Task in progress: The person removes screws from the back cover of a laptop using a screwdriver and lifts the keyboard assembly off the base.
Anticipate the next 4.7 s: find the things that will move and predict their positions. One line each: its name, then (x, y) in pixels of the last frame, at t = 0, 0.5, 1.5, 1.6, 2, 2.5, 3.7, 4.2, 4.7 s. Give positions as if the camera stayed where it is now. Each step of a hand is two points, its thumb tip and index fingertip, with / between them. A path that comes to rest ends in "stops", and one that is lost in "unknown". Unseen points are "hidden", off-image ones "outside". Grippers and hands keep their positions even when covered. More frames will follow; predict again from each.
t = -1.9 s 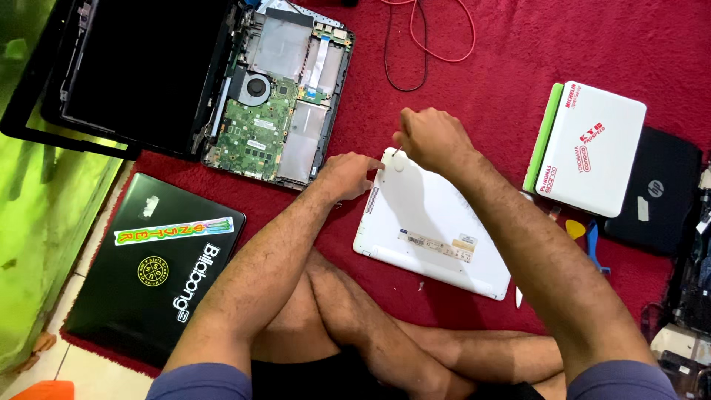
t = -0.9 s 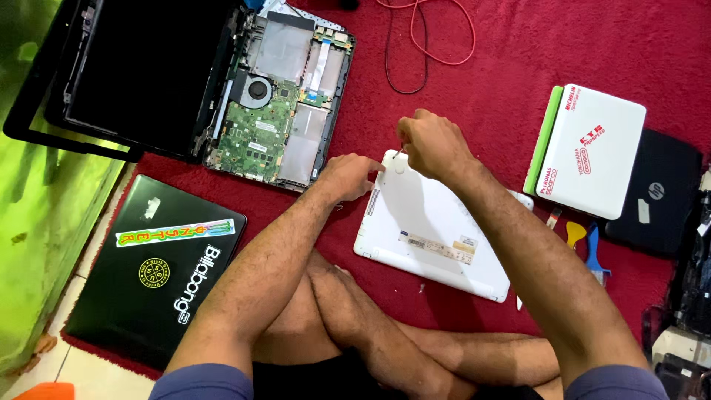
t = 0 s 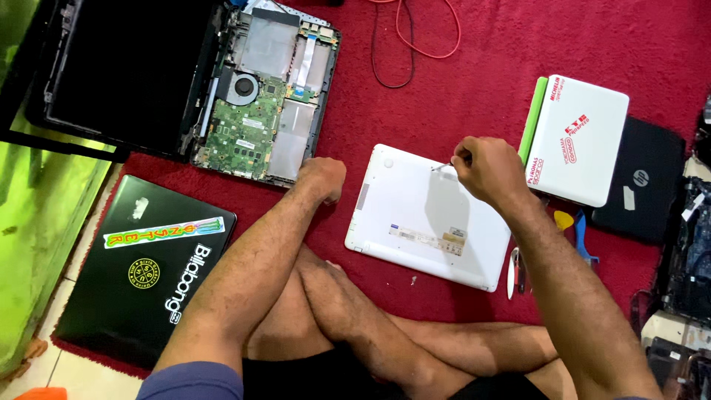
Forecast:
small screwdriver: (452, 163) (450, 159) (444, 163) (444, 158) (448, 159) (448, 159) (448, 157) (454, 162) (475, 169)
left hand: (332, 194)/(332, 189) (335, 190)/(328, 184) (356, 184)/(350, 182) (355, 185)/(351, 183) (357, 183)/(354, 180) (356, 183)/(354, 180) (358, 183)/(356, 180) (376, 179)/(380, 173) (370, 179)/(367, 178)
right hand: (456, 160)/(456, 156) (459, 158)/(456, 154) (441, 161)/(453, 151) (449, 158)/(453, 153) (447, 165)/(455, 142) (449, 161)/(459, 146) (453, 159)/(452, 153) (458, 166)/(453, 156) (476, 167)/(475, 159)

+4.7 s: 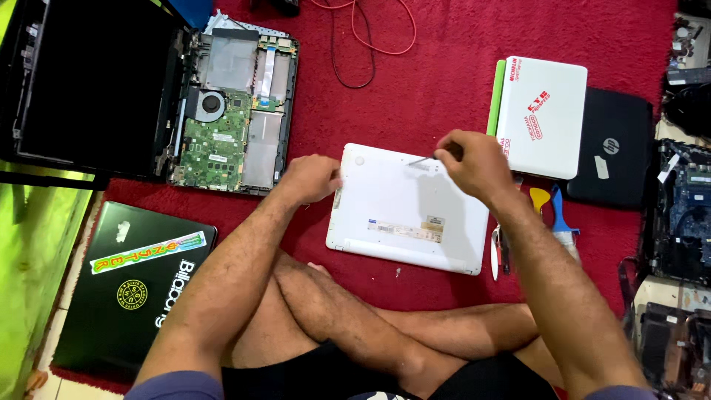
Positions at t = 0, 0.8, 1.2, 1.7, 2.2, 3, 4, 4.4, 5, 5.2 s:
small screwdriver: (435, 156) (454, 162) (453, 158) stops
left hand: (341, 178)/(339, 178) (308, 195)/(301, 191) (315, 191)/(307, 189) (331, 184)/(327, 185) (332, 183)/(329, 184) (337, 181)/(336, 179) (429, 169)/(431, 161) (432, 168)/(436, 163) stops
right hand: (435, 154)/(434, 146) (459, 154)/(464, 163) (456, 155)/(452, 141) (454, 156)/(454, 144) (451, 163)/(458, 150) (465, 161)/(461, 156) (458, 148)/(461, 150) (450, 165)/(455, 146) (461, 155)/(458, 144) (454, 151)/(458, 147)

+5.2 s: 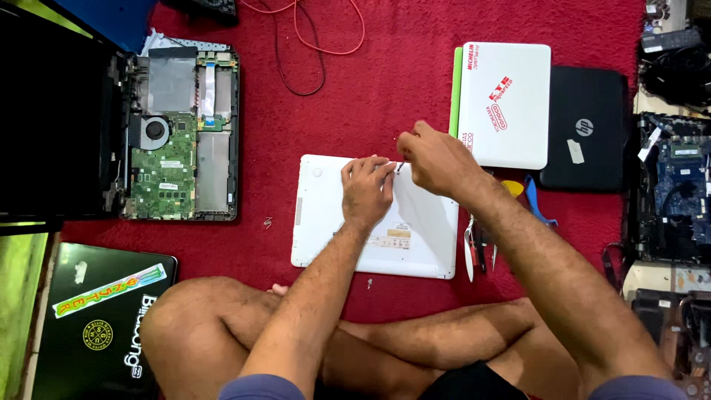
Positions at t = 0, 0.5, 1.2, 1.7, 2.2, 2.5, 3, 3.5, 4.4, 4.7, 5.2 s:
small screwdriver: (404, 160) (409, 160) (408, 160) (408, 162) (408, 163) (407, 161) (405, 160) (405, 159) (408, 161) (408, 161) (443, 153)
right hand: (405, 157)/(409, 151) (415, 159)/(417, 156) (412, 155)/(419, 154) (413, 157)/(418, 158) (410, 160)/(418, 155) (415, 159)/(413, 149) (412, 162)/(408, 148) (417, 160)/(409, 149) (405, 167)/(409, 144) (411, 155)/(413, 151) (446, 157)/(443, 150)

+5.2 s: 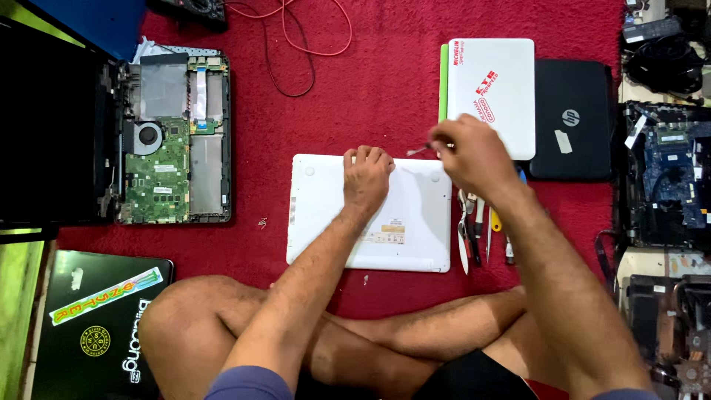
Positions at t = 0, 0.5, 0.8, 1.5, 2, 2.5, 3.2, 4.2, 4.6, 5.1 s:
small screwdriver: (431, 147) (474, 164) (465, 163) (454, 164) (462, 163) (463, 167) (465, 163) (467, 164) (467, 161) (461, 164)
left hand: (391, 164)/(387, 162) (296, 171)/(290, 169) (248, 206)/(251, 205) (257, 215)/(255, 216) (263, 216)/(253, 214) (273, 210)/(268, 209) (277, 201)/(275, 199) stops
right hand: (434, 150)/(431, 143) (477, 161)/(478, 160) (465, 164)/(469, 160) (458, 160)/(458, 157) (465, 157)/(478, 165) (466, 163)/(473, 157) (459, 174)/(468, 148) (464, 164)/(473, 155) (460, 174)/(466, 153) (461, 165)/(469, 156)

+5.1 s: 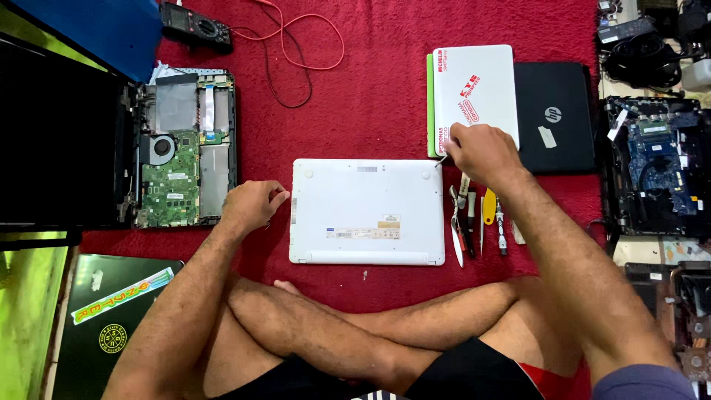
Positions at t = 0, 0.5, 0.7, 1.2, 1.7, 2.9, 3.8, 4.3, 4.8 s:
small screwdriver: (449, 154) (452, 152) (452, 155) (452, 153) (450, 153) (462, 183) (457, 188) (452, 188) (447, 187)
left hand: (283, 195)/(283, 193) (284, 195)/(283, 193) (286, 195)/(284, 194) (298, 192)/(299, 192) (421, 176)/(421, 173) (418, 143)/(410, 148) (256, 203)/(258, 197) (261, 208)/(264, 212) (260, 207)/(253, 212)
right hand: (448, 155)/(455, 147) (450, 150)/(455, 146) (449, 155)/(456, 148) (451, 149)/(456, 145) (449, 150)/(452, 142) (462, 180)/(465, 177) (459, 187)/(464, 184) (456, 188)/(454, 186) (447, 190)/(442, 171)

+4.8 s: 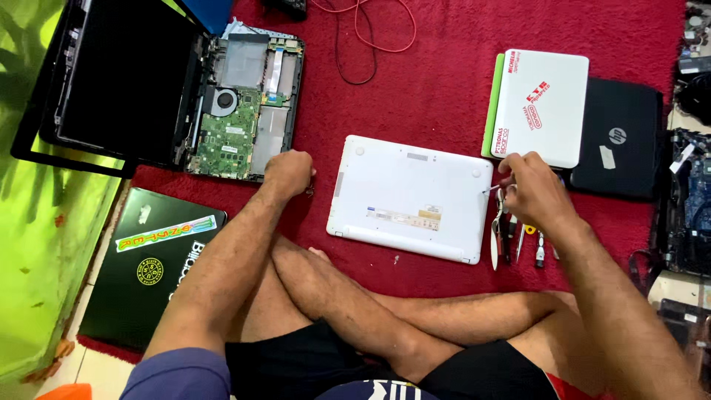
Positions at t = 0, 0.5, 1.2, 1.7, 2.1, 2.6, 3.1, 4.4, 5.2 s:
small screwdriver: (502, 183) (505, 184) (507, 184) (505, 186) (505, 184) (505, 184) (503, 184) (505, 184) (473, 183)
left hand: (309, 172)/(301, 176) (319, 174)/(314, 174) (330, 172)/(328, 168) (331, 172)/(328, 169) (329, 170)/(328, 167) (330, 171)/(328, 168) (330, 170)/(328, 167) (330, 171)/(329, 167) (361, 180)/(363, 174)
right hand: (502, 186)/(501, 167) (520, 193)/(505, 177) (516, 187)/(507, 176) (502, 193)/(511, 178) (506, 187)/(508, 173) (500, 192)/(508, 177) (503, 185)/(511, 177) (509, 185)/(508, 178) (485, 188)/(488, 174)

